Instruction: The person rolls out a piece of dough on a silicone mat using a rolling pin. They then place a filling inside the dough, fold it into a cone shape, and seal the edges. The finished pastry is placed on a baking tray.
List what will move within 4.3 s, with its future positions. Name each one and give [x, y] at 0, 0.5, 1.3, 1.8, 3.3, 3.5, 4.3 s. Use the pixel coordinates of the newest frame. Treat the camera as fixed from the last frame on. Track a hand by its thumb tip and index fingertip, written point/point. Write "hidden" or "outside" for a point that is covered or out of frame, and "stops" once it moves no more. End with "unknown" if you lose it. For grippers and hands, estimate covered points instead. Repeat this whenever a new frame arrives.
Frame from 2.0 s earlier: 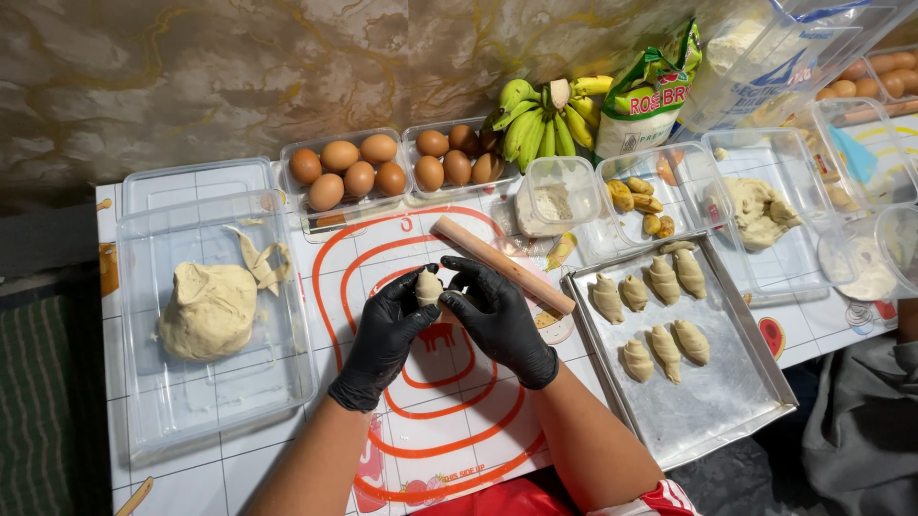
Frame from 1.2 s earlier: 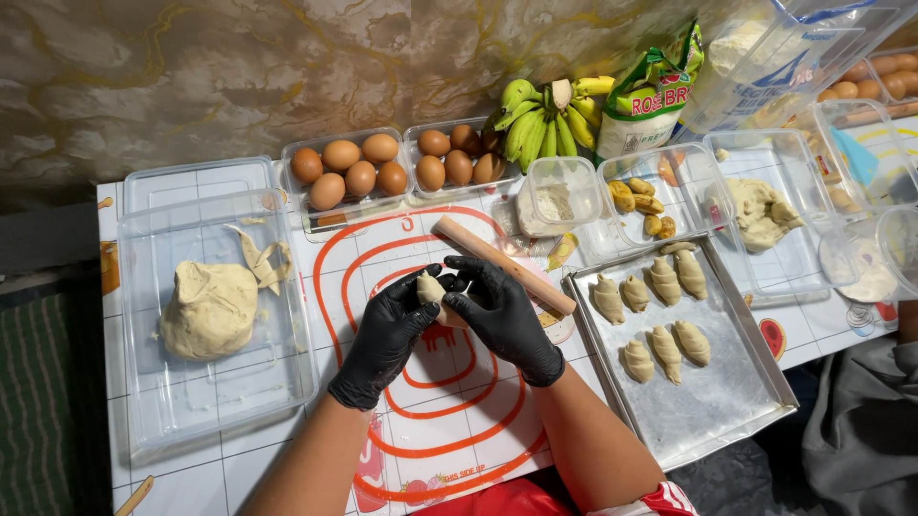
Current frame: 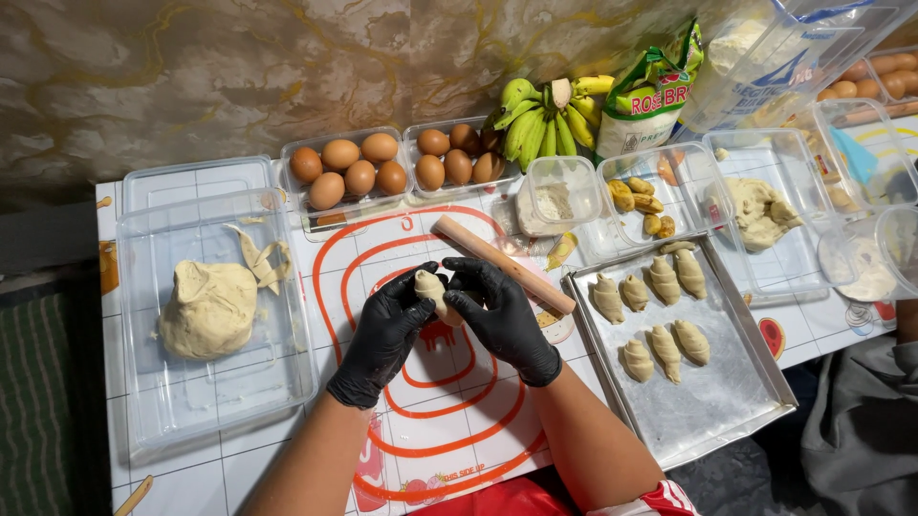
right hand: [447, 294]/[449, 263] [444, 293]/[446, 261] [441, 298]/[444, 267] [444, 297]/[450, 258] [446, 295]/[452, 259] [445, 293]/[454, 268] [408, 301]/[411, 270]

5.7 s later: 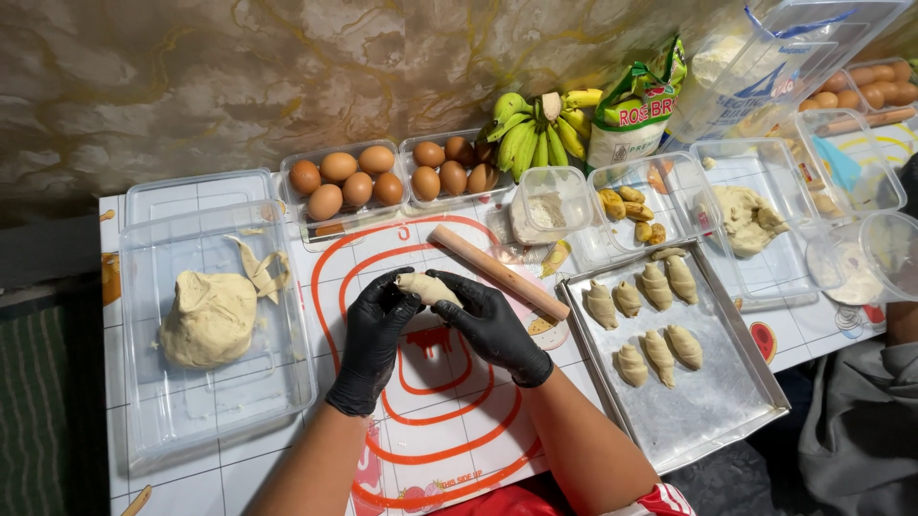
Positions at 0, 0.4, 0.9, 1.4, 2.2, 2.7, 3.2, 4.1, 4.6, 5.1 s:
rolled dough pastry: [427, 290] [440, 306] [435, 298] [447, 314] [450, 319] [441, 309] [429, 312] [433, 316] [431, 329] [426, 325]
left hand: [415, 290]/[408, 267] [451, 328]/[436, 271] [428, 298]/[435, 313] [434, 310]/[455, 321] [443, 323]/[458, 331] [461, 327]/[453, 301] [447, 318]/[437, 299] [449, 321]/[436, 306] [443, 342]/[406, 315] [434, 346]/[411, 345]
right hand: [419, 302]/[417, 269] [440, 295]/[433, 276] [460, 289]/[455, 247] [458, 290]/[442, 255] [447, 311]/[446, 302] [445, 287]/[447, 268] [443, 291]/[438, 277] [444, 308]/[439, 276] [453, 282]/[449, 265] [549, 261]/[549, 240]

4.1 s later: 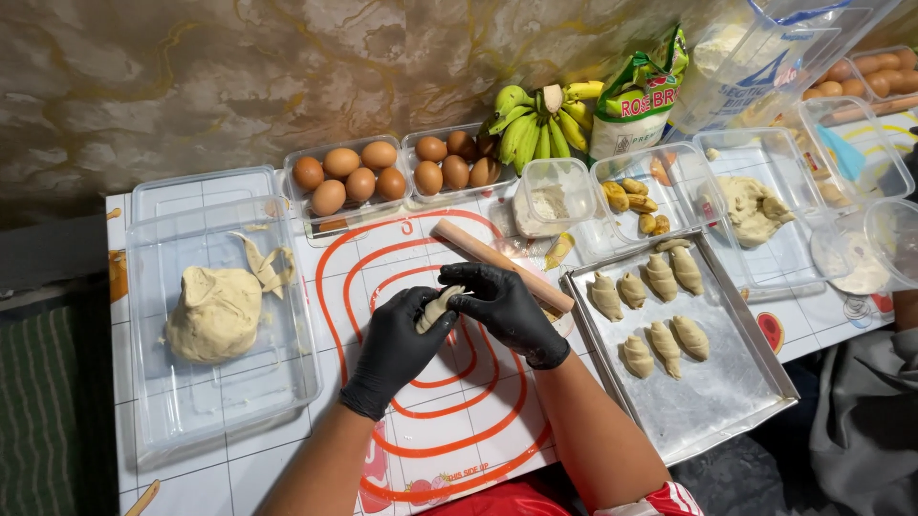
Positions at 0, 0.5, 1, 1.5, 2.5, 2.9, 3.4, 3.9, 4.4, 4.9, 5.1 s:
rolled dough pastry: [438, 308] [436, 322] [431, 318] [433, 320] [431, 316] [427, 321] [429, 324] [431, 328] [440, 301] stops
wooden rolling pin: [503, 267] [503, 267] [503, 267] [509, 259] [528, 243] stops
pink dough scraper: [505, 294] [505, 294] [505, 294] [505, 294] [494, 306] [443, 290] [416, 285] [496, 306] [468, 258] stops
left hand: [453, 313]/[440, 299] [447, 334]/[410, 308] [439, 338]/[415, 338] [440, 343]/[415, 328] [431, 330]/[414, 307] [430, 333]/[424, 312] [418, 341]/[424, 323] [444, 350]/[423, 317] [440, 319]/[429, 270] [448, 313]/[435, 275] [447, 316]/[433, 274]
right hand: [448, 299]/[443, 268] [457, 274]/[453, 257] [553, 251]/[553, 230] [532, 286]/[530, 262] [481, 330]/[516, 282] [450, 300]/[461, 274] [422, 308]/[426, 269] [501, 308]/[519, 269] [437, 326]/[432, 271] [462, 306]/[468, 260] [451, 304]/[456, 271]

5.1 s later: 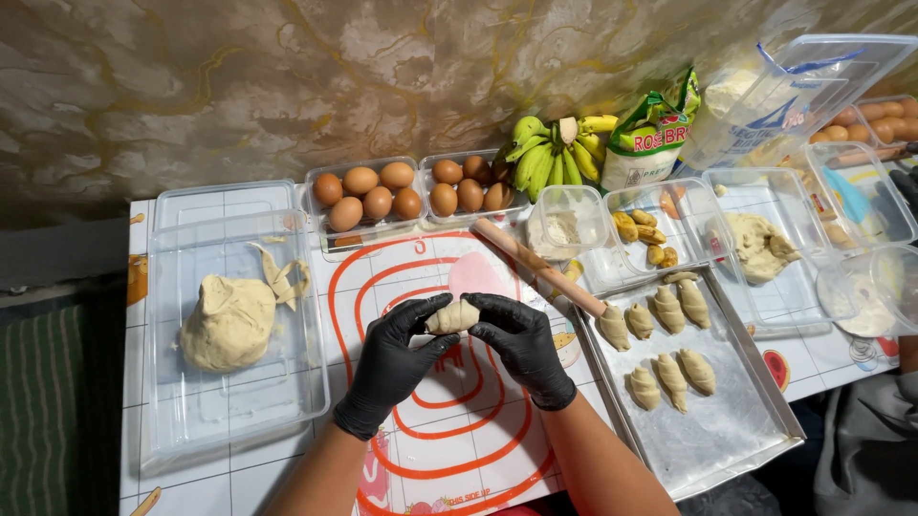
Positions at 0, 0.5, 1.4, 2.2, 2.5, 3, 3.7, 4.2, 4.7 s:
left hand: [457, 335]/[445, 294] [458, 333]/[446, 291] [449, 332]/[443, 293] [442, 314]/[436, 283] [440, 313]/[436, 285] [441, 315]/[438, 288] [448, 320]/[442, 296] [454, 322]/[442, 295] [436, 306]/[442, 295]
right hand: [461, 324]/[468, 291] [463, 317]/[467, 291] [470, 309]/[464, 300] [472, 310]/[469, 287] [473, 308]/[469, 295] [471, 313]/[468, 296] [458, 329]/[465, 297] [445, 345]/[453, 297] [457, 318]/[454, 286]

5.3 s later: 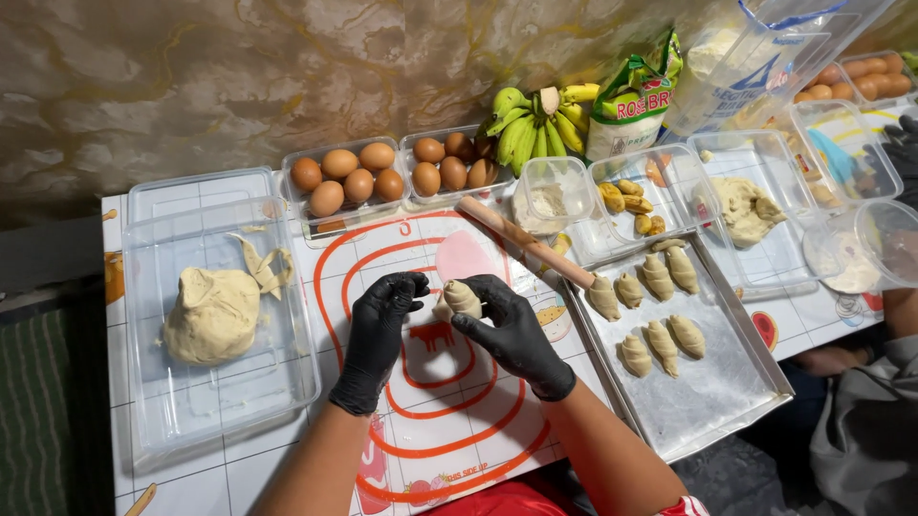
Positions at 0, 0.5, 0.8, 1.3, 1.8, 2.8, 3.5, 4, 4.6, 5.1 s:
rolled dough pastry: [460, 300] [723, 320] [723, 322] [708, 317] stops
small dough offcut: [442, 308] [442, 308] [442, 308] [442, 308] [442, 308] [417, 270] [411, 276] [414, 267] hidden hidden
bunch of dough scraps: [264, 268] [264, 268] [264, 268] [264, 268] [264, 268] [264, 268] [274, 257] [229, 235] [399, 293] [399, 303]
left hand: [410, 280]/[421, 282] [423, 299]/[427, 284] [426, 299]/[429, 285] [441, 302]/[441, 294] [430, 304]/[424, 278] [352, 275]/[347, 245] [263, 267]/[271, 254] [192, 212]/[217, 209] [396, 243]/[419, 245] [389, 256]/[402, 286]
right hand: [449, 318]/[452, 280] [707, 334]/[723, 300] [722, 337]/[730, 305] [710, 328]/[717, 304] [513, 321]/[520, 281] [422, 276]/[418, 259] [414, 285]/[410, 267] [419, 275]/[415, 258] [406, 297]/[403, 286] [420, 307]/[415, 275]

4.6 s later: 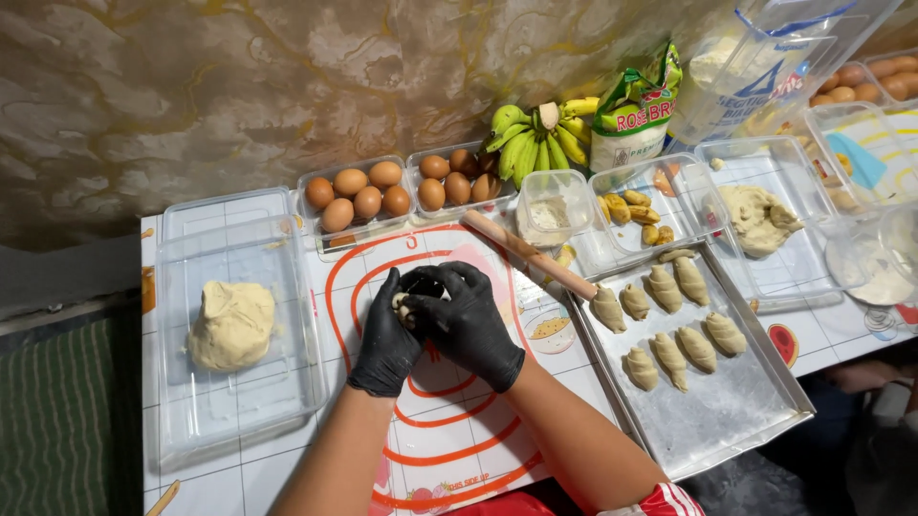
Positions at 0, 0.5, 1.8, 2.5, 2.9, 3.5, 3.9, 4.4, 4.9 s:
bunch of dough scraps: [403, 307] [400, 316] [399, 329] [419, 322] [400, 331] [403, 330] [416, 326] stops
left hand: [402, 259]/[424, 261] [394, 271]/[405, 300] [381, 279]/[397, 317] [415, 302]/[415, 301] [384, 279]/[394, 325] [401, 288]/[412, 317] [414, 294]/[425, 304] stops
right hand: [411, 311]/[407, 300] [419, 320]/[415, 290] [426, 308]/[420, 285] [425, 308]/[420, 281] [426, 308]/[419, 282] [634, 259]/[633, 254] [687, 263]/[694, 263] [682, 261]/[698, 256] [694, 254]/[702, 251]

